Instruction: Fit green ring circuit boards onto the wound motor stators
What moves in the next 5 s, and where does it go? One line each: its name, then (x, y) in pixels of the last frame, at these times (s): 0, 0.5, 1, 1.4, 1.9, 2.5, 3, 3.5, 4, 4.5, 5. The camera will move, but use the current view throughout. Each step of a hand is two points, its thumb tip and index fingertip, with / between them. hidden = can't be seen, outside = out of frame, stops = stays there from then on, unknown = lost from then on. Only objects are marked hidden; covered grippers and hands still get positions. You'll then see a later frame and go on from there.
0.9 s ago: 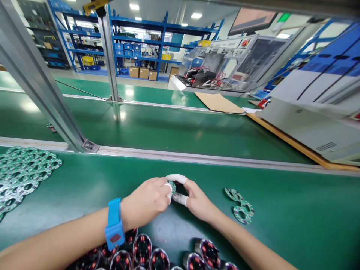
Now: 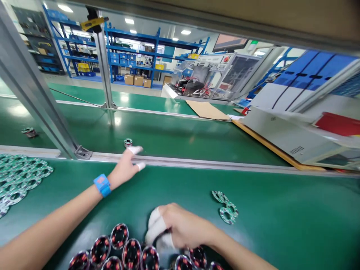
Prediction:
wound motor stator: (164, 245) (155, 215) (157, 191) (154, 193) (154, 193) (158, 196) stops
green ring circuit board: hidden hidden hidden hidden hidden (220, 195) (176, 180) (178, 173) (169, 177) (167, 188) (171, 188)
left hand: (141, 163)/(140, 148) (142, 188)/(154, 174) (155, 203)/(159, 173) (156, 206)/(161, 191) (155, 200)/(155, 191) (160, 211)/(157, 193) (154, 185)/(163, 177) (159, 185)/(163, 180) (166, 179)/(164, 183) (166, 184)/(159, 189) (159, 208)/(156, 194)
right hand: (158, 242)/(149, 244) (160, 219)/(150, 210) (160, 200)/(160, 183) (161, 195)/(155, 192) (161, 207)/(156, 212) (221, 195)/(216, 185) (173, 175)/(177, 179) (174, 171)/(181, 177) (169, 174)/(168, 179) (170, 197)/(164, 179) (171, 197)/(170, 188)

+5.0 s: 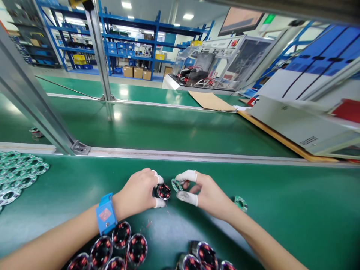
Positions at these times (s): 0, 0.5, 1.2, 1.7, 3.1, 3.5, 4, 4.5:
wound motor stator: (163, 192) (163, 192) (159, 192) (159, 193) (131, 136) (116, 141) stops
green ring circuit board: (177, 185) (159, 188) (153, 189) (154, 191) (130, 132) (116, 136) stops
wound motor stator: (137, 249) (137, 249) (137, 249) (137, 249) (137, 249) (147, 234) (161, 191) (162, 190)
left hand: (164, 204)/(160, 190) (167, 202)/(158, 190) (166, 202)/(158, 189) (165, 202)/(157, 191) (141, 142)/(140, 138) (140, 177)/(148, 160) (160, 204)/(169, 182) (158, 201)/(170, 183)
right hand: (176, 193)/(175, 183) (170, 196)/(163, 183) (170, 195)/(165, 183) (168, 196)/(162, 183) (163, 247)/(137, 231) (156, 241)/(144, 225) (170, 197)/(161, 189) (177, 194)/(170, 186)

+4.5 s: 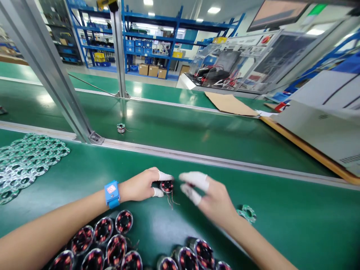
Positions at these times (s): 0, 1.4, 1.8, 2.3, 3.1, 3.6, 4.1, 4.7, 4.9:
green ring circuit board: hidden (168, 183) (168, 182) (172, 185) (177, 182) (120, 126) stops
wound motor stator: (166, 185) (165, 185) (164, 185) (170, 189) (173, 183) (121, 129) stops
green ring circuit board: (242, 218) (242, 218) (242, 218) (242, 218) (242, 218) (242, 218) (242, 218) (248, 219) (222, 198)
left hand: (162, 195)/(175, 180) (167, 197)/(159, 186) (168, 196)/(158, 187) (163, 191)/(164, 189) (171, 184)/(173, 176) (157, 164)/(161, 144) (171, 198)/(182, 184) (173, 202)/(184, 185) (167, 197)/(183, 180)
right hand: (181, 191)/(174, 183) (172, 191)/(166, 177) (173, 191)/(168, 177) (170, 192)/(165, 178) (210, 235)/(197, 242) (181, 198)/(175, 184) (183, 201)/(170, 201) (251, 219)/(240, 213) (218, 199)/(211, 191)

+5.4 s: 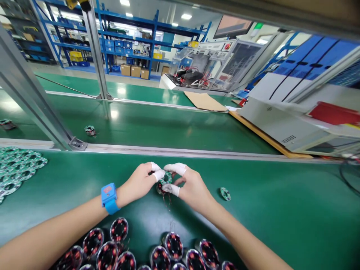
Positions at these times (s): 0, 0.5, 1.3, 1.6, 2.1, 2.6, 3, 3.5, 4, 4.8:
wound motor stator: (161, 187) (159, 185) (159, 185) (168, 187) (175, 186) (151, 143) (126, 133) stops
green ring circuit board: (166, 178) (163, 183) (164, 182) (170, 183) (178, 182) (153, 140) (125, 128) stops
wound motor stator: (174, 245) (174, 245) (174, 245) (174, 245) (174, 245) (176, 244) (159, 182) (159, 183) (162, 185) (162, 185)
green ring circuit board: (226, 194) (226, 194) (226, 194) (226, 194) (226, 194) (226, 194) (226, 194) (226, 194) (231, 200) (192, 186)
left hand: (162, 172)/(162, 179) (162, 194)/(156, 184) (162, 194)/(156, 184) (157, 189)/(161, 188) (162, 193)/(158, 197) (146, 147)/(144, 146) (150, 181)/(158, 156) (160, 192)/(164, 182) (151, 186)/(167, 170) (167, 178)/(169, 182)
right hand: (165, 186)/(163, 170) (165, 190)/(162, 177) (163, 188)/(160, 177) (162, 188)/(161, 177) (167, 188)/(161, 176) (179, 246)/(162, 239) (164, 191)/(165, 183) (163, 212)/(163, 213) (230, 189)/(220, 191) (194, 185)/(187, 181)

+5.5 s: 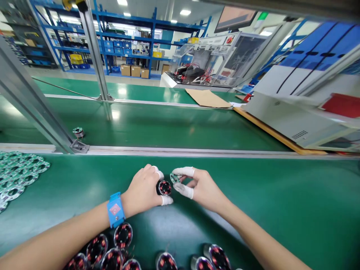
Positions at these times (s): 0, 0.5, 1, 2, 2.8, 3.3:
green ring circuit board: (175, 179) (166, 185) stops
left hand: (170, 200)/(163, 182) (169, 196)/(158, 188) (166, 194)/(158, 187) (163, 194)/(159, 191) (165, 197)/(160, 204) (162, 194)/(165, 170)
right hand: (173, 184)/(170, 175) (169, 190)/(163, 178) (166, 190)/(161, 177) (164, 191)/(162, 182) (170, 192)/(164, 176) (172, 180)/(171, 177)

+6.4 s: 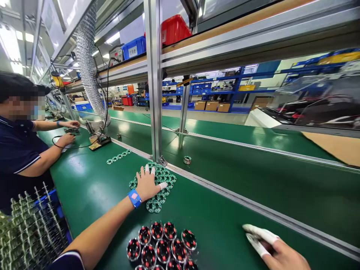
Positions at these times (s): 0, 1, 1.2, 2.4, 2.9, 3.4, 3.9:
strip of green ring boards: (167, 187) (195, 201) (226, 211) (308, 266) (306, 253) (316, 269) outside
strip of green ring boards: (157, 200) (198, 212) (222, 217) stops
left hand: (165, 183)/(152, 168) (203, 183)/(206, 172) (211, 181)/(213, 177) (283, 242)/(284, 248) (284, 240)/(282, 241) (295, 259)/(295, 256) (241, 215)/(234, 198)
right hand: (251, 238)/(243, 228) (237, 233)/(228, 226) (237, 229)/(233, 233) outside outside/(324, 263) outside/(315, 263) outside/(318, 266)

